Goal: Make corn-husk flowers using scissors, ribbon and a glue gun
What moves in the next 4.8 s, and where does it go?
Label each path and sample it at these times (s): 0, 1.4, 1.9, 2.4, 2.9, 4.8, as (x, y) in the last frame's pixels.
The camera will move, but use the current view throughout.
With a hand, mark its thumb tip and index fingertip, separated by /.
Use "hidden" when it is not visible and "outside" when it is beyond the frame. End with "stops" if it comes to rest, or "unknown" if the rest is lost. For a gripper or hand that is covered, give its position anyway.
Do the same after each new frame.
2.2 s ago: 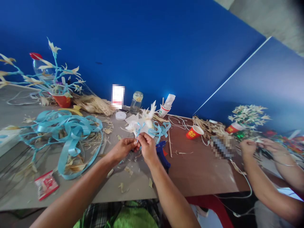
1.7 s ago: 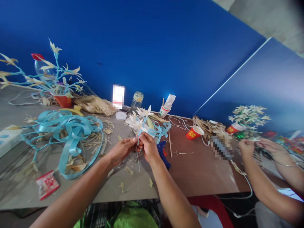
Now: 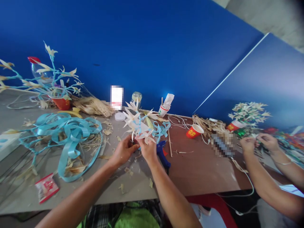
corn-husk flower branch with blue stem: (139, 123) (139, 122) (149, 113) (137, 89) (105, 73) (70, 85)
left hand: (140, 145)/(138, 141) (137, 144)/(136, 144) (139, 147)/(138, 149) (134, 140)/(134, 143) (125, 132)/(127, 141) (133, 137)/(130, 141)
right hand: (137, 136)/(138, 137) (136, 137)/(137, 135) (139, 129)/(141, 133) (118, 97)/(121, 98) (89, 79)/(93, 79) (79, 92)/(78, 86)

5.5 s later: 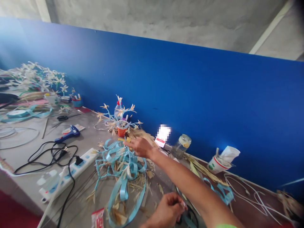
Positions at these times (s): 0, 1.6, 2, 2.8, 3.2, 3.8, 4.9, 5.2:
corn-husk flower branch with blue stem: (123, 158) (146, 110) (141, 111) (132, 114) (124, 118) stops
right hand: (134, 147)/(124, 144) (144, 112)/(144, 114) unknown

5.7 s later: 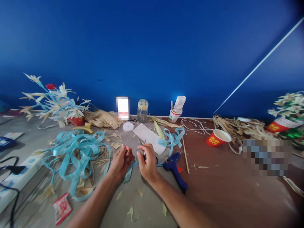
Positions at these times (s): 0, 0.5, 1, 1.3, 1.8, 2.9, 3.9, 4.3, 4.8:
left hand: (129, 146)/(129, 151) (132, 148)/(130, 154) (132, 149)/(132, 148) (131, 149)/(133, 150) (126, 147)/(127, 144) (126, 144)/(125, 141) (134, 145)/(135, 144) (136, 148)/(136, 149) (136, 143)/(135, 147)
right hand: (141, 152)/(138, 149) (139, 152)/(138, 156) (140, 151)/(140, 146) (136, 145)/(136, 140) (132, 142)/(132, 142) (142, 148)/(141, 149) (147, 142)/(145, 139) (147, 143)/(145, 139) (144, 141)/(140, 143)

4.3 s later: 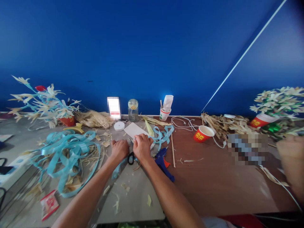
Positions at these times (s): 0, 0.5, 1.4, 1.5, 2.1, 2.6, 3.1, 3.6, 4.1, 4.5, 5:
light blue ribbon strip: (118, 170) (118, 170) (118, 170) (118, 170) (118, 170) (118, 170) (118, 170) (119, 160) (124, 147) (134, 161) (125, 177)
left hand: (126, 146)/(127, 147) (124, 141)/(123, 145) (107, 145)/(107, 143) (107, 144)/(106, 142) (97, 143)/(98, 144) (99, 160)/(95, 162) (101, 160)/(99, 154) (113, 156)/(112, 162) (115, 135)/(118, 139) (128, 143)/(127, 145) (124, 148)/(126, 149)
right hand: (136, 140)/(134, 137) (131, 139)/(129, 140) (130, 139)/(130, 141) (130, 140)/(130, 141) (131, 138)/(131, 140) (129, 140)/(128, 141) (130, 140)/(129, 141) (132, 138)/(132, 139) (132, 138)/(131, 139) (133, 136)/(133, 139) (130, 139)/(131, 142)

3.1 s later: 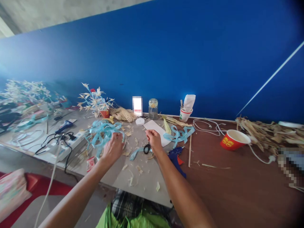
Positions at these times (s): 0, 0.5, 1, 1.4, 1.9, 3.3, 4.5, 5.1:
light blue ribbon strip: (135, 153) (136, 146) (140, 135) (147, 148) (139, 160) (136, 161) stops
black-handled scissors: (147, 148) (147, 148) (147, 148) (147, 148) (147, 148) (147, 148) (144, 142) (138, 136)
left hand: (123, 142)/(122, 138) (132, 142)/(131, 146) (134, 124)/(137, 128) (144, 133)/(144, 135) (141, 136)/(142, 138) (134, 129)/(133, 130) (134, 131)/(135, 131) (135, 131)/(135, 132)
right hand: (146, 131)/(146, 132) (148, 129)/(148, 131) (147, 128)/(147, 130) (149, 127)/(149, 130) (146, 129)/(146, 132) (149, 128)/(149, 127) (147, 132)/(146, 132) (153, 126)/(152, 126)

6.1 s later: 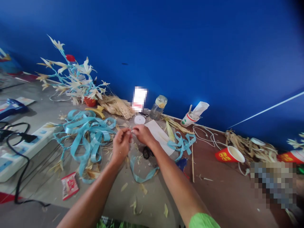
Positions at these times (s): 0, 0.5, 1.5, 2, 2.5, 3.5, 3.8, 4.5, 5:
small corn-husk piece: hidden (127, 155) (146, 139) (144, 139) (145, 140) (143, 138) (145, 142) (148, 140) (146, 135)
left hand: (131, 134)/(131, 133) (116, 126)/(115, 126) (147, 142)/(143, 144) (145, 142)/(142, 144) (145, 145)/(142, 149) (145, 142)/(141, 143) (147, 145)/(143, 146) (149, 145)/(150, 144) (144, 140)/(145, 140)
right hand: (135, 130)/(133, 130) (126, 151)/(128, 150) (148, 138)/(148, 139) (145, 143)/(146, 145) (148, 144)/(149, 146) (152, 140)/(151, 140) (148, 140)/(147, 143) (153, 137)/(151, 142) (154, 137)/(151, 140)

